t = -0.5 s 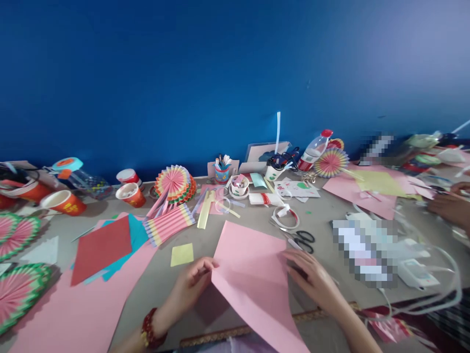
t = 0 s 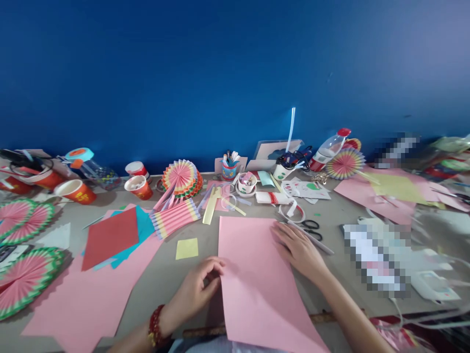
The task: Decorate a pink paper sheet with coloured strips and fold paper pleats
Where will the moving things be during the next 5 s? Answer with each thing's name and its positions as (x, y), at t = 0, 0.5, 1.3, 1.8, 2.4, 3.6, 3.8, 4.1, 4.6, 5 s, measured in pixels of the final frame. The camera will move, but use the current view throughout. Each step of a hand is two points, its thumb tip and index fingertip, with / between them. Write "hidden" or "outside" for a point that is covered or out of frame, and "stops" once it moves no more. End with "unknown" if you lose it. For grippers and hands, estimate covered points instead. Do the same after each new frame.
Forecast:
pink paper sheet: (258, 279) (261, 278) (257, 257) (259, 264) (263, 267) (258, 265) stops
left hand: (220, 278)/(223, 278) (225, 289)/(236, 290) (221, 265)/(221, 252) (238, 285)/(230, 278) (243, 302)/(248, 267) (238, 290)/(240, 257) (238, 292)/(237, 257) (237, 288)/(234, 255) (240, 288)/(235, 256) (240, 289)/(234, 252)
right hand: (278, 244)/(271, 230) (290, 254)/(274, 241) (287, 258)/(283, 247) (290, 261)/(281, 243) (286, 248)/(277, 230) (280, 246)/(267, 240) (278, 246)/(266, 242) (277, 244)/(267, 241) stops

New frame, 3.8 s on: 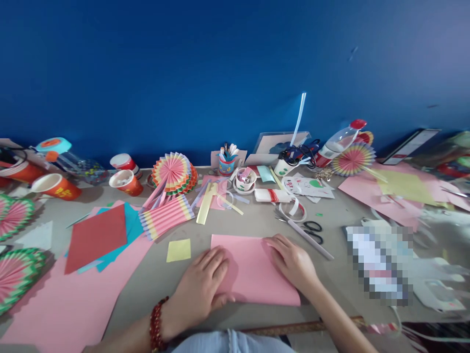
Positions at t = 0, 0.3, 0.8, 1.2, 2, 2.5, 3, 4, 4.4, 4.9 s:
left hand: (231, 299)/(231, 261) (230, 295)/(229, 258) (234, 295)/(230, 259) (234, 296)/(229, 255) (233, 291)/(229, 253) (234, 297)/(231, 254) (232, 301)/(234, 258) (232, 301)/(234, 258) (237, 314)/(238, 260) (237, 327)/(243, 270)
right hand: (276, 249)/(264, 243) (274, 247)/(264, 242) (272, 246)/(264, 242) (272, 246)/(264, 242) (273, 245)/(265, 241) (273, 244)/(265, 237) (278, 242)/(275, 232) (281, 243)/(279, 230) (279, 244)/(273, 245) (274, 253)/(268, 252)

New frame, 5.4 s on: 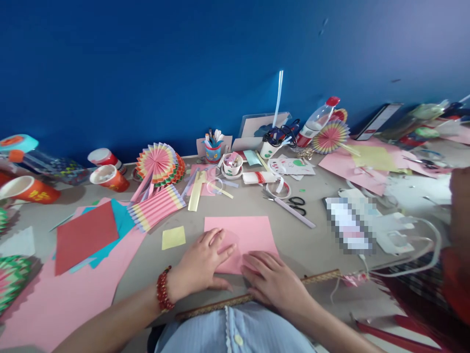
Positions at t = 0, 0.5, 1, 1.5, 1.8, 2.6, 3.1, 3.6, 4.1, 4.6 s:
pink paper sheet: (240, 244) (238, 232) (237, 227) (236, 229) (238, 229) (238, 229) (239, 228) (243, 230) stops
white card with drawings: (292, 166) (292, 166) (292, 166) (292, 166) (292, 166) (292, 166) (292, 166) (292, 166) (282, 166) (304, 169)
left hand: (234, 292)/(235, 246) (232, 265)/(233, 232) (240, 293)/(241, 250) (209, 306)/(211, 255) (210, 298)/(209, 257) (206, 290)/(209, 256) (205, 286)/(209, 256) (212, 290)/(217, 258) (185, 263)/(192, 251) (162, 242)/(167, 232)
right hand: (248, 287)/(242, 269) (249, 262)/(241, 255) (248, 256)/(241, 251) (250, 256)/(241, 252) (240, 265)/(236, 250) (283, 261)/(273, 247) (276, 256)/(265, 243) (298, 201)/(292, 192) (293, 176)/(287, 157) (306, 174)/(320, 169)

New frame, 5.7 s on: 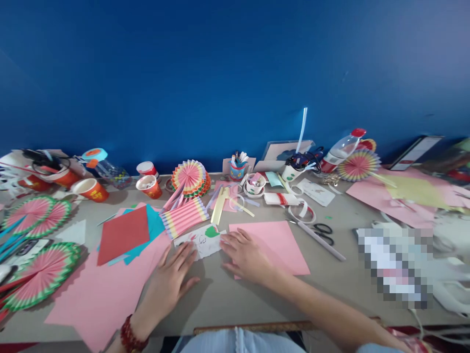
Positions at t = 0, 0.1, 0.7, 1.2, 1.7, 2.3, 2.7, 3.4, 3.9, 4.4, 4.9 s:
slim pale craft knife: (317, 238) (317, 238) (317, 238) (317, 238) (317, 238) (317, 238) (311, 234) (309, 253) (318, 253) (298, 237) (294, 239)
left hand: (197, 276)/(201, 251) (196, 274)/(200, 251) (196, 273)/(198, 248) (215, 276)/(218, 246) (219, 269)/(223, 244) (243, 286)/(246, 272) (253, 285)/(257, 262) (237, 266)/(244, 262) (252, 275)/(255, 250) (260, 277)/(261, 256) (263, 276)/(261, 253)
right hand: (223, 267)/(220, 246) (223, 267)/(219, 245) (219, 265)/(217, 241) (256, 243)/(250, 223) (259, 247)/(255, 226) (273, 279)/(262, 259) (314, 236)/(309, 228) (315, 258)/(305, 247) (322, 257)/(316, 246) (290, 234)/(286, 225) (291, 238)/(285, 230)

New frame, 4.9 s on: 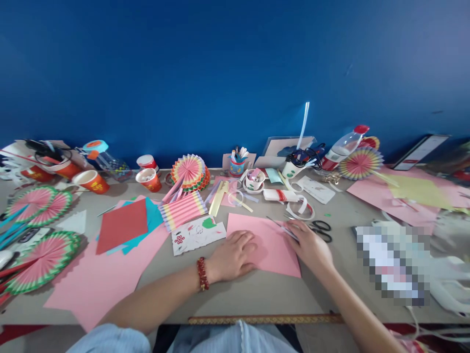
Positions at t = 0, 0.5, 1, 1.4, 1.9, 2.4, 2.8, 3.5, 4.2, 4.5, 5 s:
slim pale craft knife: (291, 234) (290, 237) (298, 244) (305, 251) (315, 273) (314, 278) (313, 285) (311, 285) (301, 285) (290, 284) (276, 278)
left hand: (259, 269)/(257, 247) (258, 269)/(259, 247) (258, 266)/(259, 232) (254, 265)/(260, 235) (256, 263)/(261, 233) (267, 270)/(273, 252) (277, 274)/(289, 262) unknown

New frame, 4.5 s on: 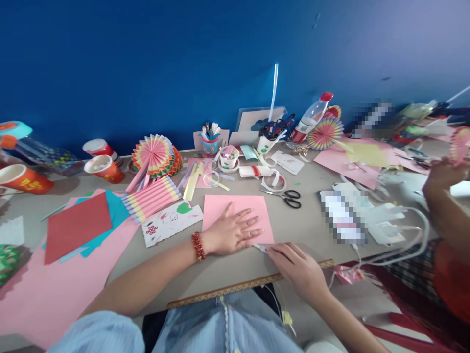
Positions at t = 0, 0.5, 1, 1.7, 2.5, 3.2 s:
pink paper sheet: (238, 219) (237, 218) (237, 219) (236, 221) (240, 227) (248, 226)
pink paper half sheet: hidden hidden hidden hidden (235, 223) (218, 220)
slim pale craft knife: (264, 250) (252, 248) (240, 249) (225, 247) (281, 216) (304, 217)
left hand: (253, 244)/(264, 232) (250, 234)/(260, 212) (245, 220)/(257, 210) (230, 202)/(246, 195) (237, 217)/(243, 203) (231, 218)/(231, 193)
right hand: (278, 254)/(267, 251) (263, 253)/(254, 251) (248, 254)/(242, 250) (233, 252)/(227, 249) (288, 221)/(282, 216) (251, 209)/(252, 203)

